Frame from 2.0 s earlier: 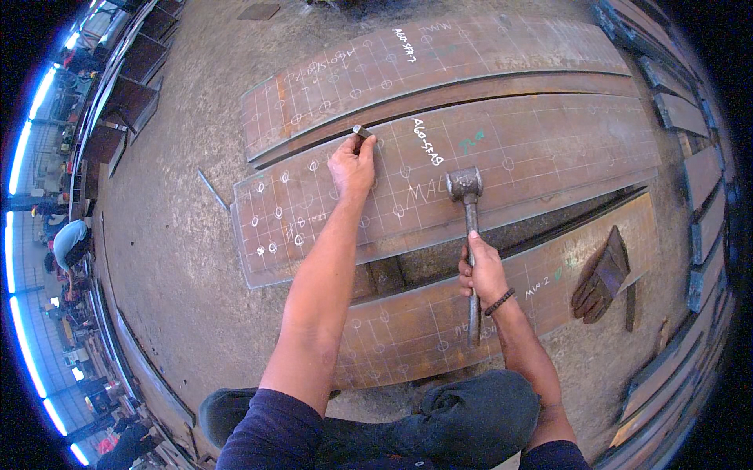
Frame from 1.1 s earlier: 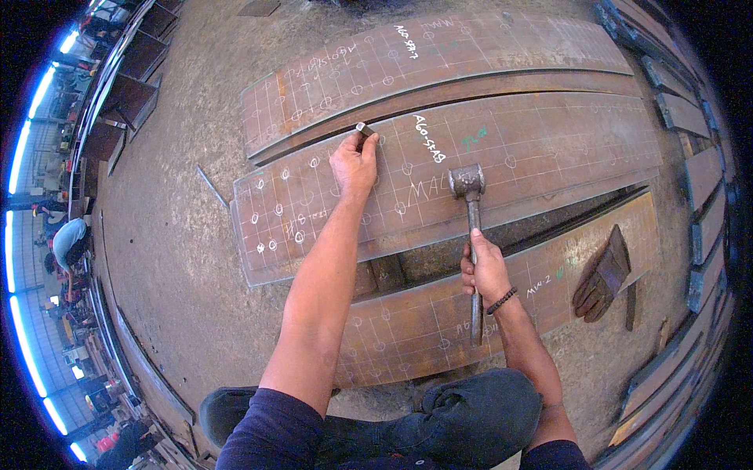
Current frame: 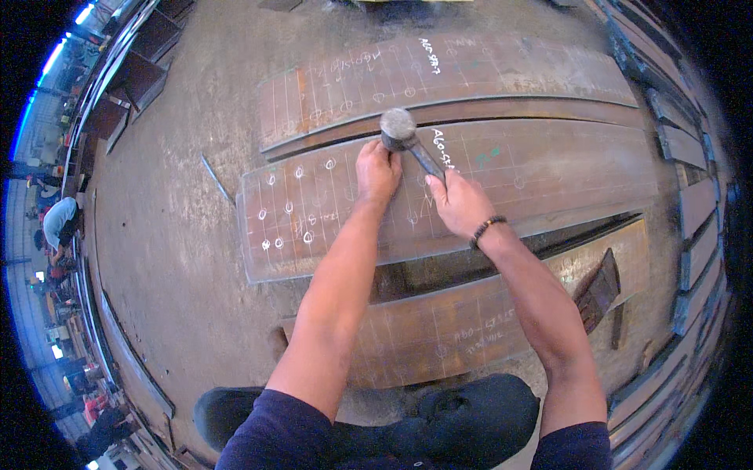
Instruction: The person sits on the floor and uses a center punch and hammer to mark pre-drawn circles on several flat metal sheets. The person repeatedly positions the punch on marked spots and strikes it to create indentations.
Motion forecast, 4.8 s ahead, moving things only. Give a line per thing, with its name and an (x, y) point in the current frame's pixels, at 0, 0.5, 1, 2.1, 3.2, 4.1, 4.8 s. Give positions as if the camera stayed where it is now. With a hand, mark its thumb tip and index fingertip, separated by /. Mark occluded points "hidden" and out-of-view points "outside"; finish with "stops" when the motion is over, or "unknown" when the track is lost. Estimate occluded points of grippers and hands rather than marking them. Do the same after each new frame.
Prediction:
steel hammer with metal handle: (421, 155) (464, 203) (464, 202) (457, 202) (467, 231) stops
small steel center punch: (387, 143) (343, 143) (347, 146) (353, 145) (354, 173) (368, 174) (372, 175)
left hand: (397, 152)/(390, 142) (356, 148)/(351, 151) (357, 152)/(351, 153) (360, 151)/(354, 150) (366, 179)/(362, 181) (379, 180)/(371, 181) (382, 181)/(374, 181)
right hand: (431, 178)/(447, 191) (470, 216)/(461, 241) (469, 216)/(460, 241) (456, 217)/(456, 236) (472, 246)/(462, 270) (472, 247)/(461, 270) (467, 250)/(459, 273)

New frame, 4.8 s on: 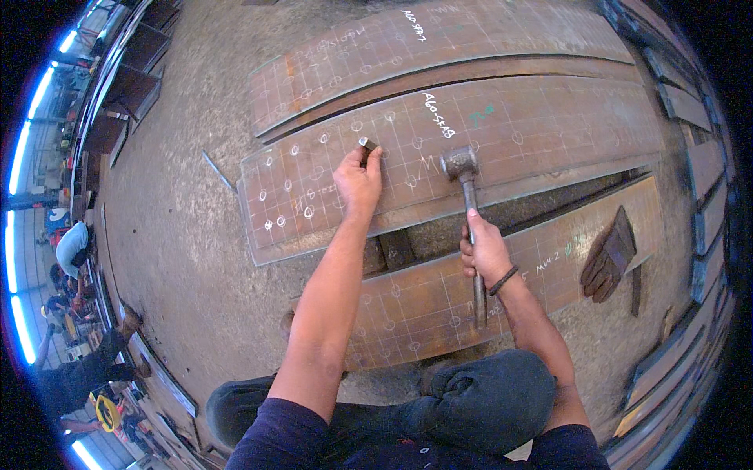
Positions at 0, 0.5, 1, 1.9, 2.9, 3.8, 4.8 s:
steel hammer with metal handle: (468, 194) (464, 110) (451, 187) (456, 194) (455, 195) (436, 171) (436, 204)
small steel center punch: (367, 145) (381, 144) (337, 156) (359, 184) (358, 182) (373, 183) (330, 159)
left hand: (377, 150)/(370, 151) (385, 151)/(376, 146) (347, 161)/(344, 162) (369, 191)/(361, 192) (369, 189)/(361, 190) (377, 192)/(368, 182) (342, 162)/(336, 165)
right hand: (471, 211)/(466, 236) (435, 164)/(445, 153) (457, 205)/(456, 233) (461, 210)/(457, 238) (461, 209)/(455, 236) (429, 226)/(438, 212) (443, 220)/(443, 247)

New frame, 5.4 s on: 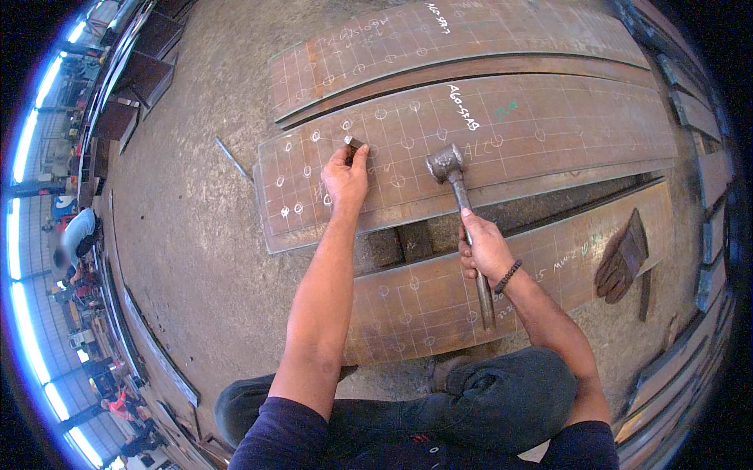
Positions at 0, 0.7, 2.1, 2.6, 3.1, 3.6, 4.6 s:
steel hammer with metal handle: (460, 194) (446, 187) (446, 178) (446, 178) (445, 178) (395, 122) (429, 151)
small steel center punch: (353, 143) (361, 141) (327, 119) (328, 118) (330, 119) (344, 117) (300, 161)
left hand: (364, 148)/(356, 150) (369, 149)/(360, 148) (339, 122)/(332, 126) (340, 122)/(333, 124) (340, 122)/(335, 125) (348, 124)/(340, 119) (311, 163)/(311, 167)
right hand: (466, 208)/(464, 236) (446, 208)/(457, 220) (451, 194)/(451, 222) (452, 195)/(453, 222) (451, 196)/(454, 223) (407, 155)/(425, 168) (433, 160)/(429, 182)

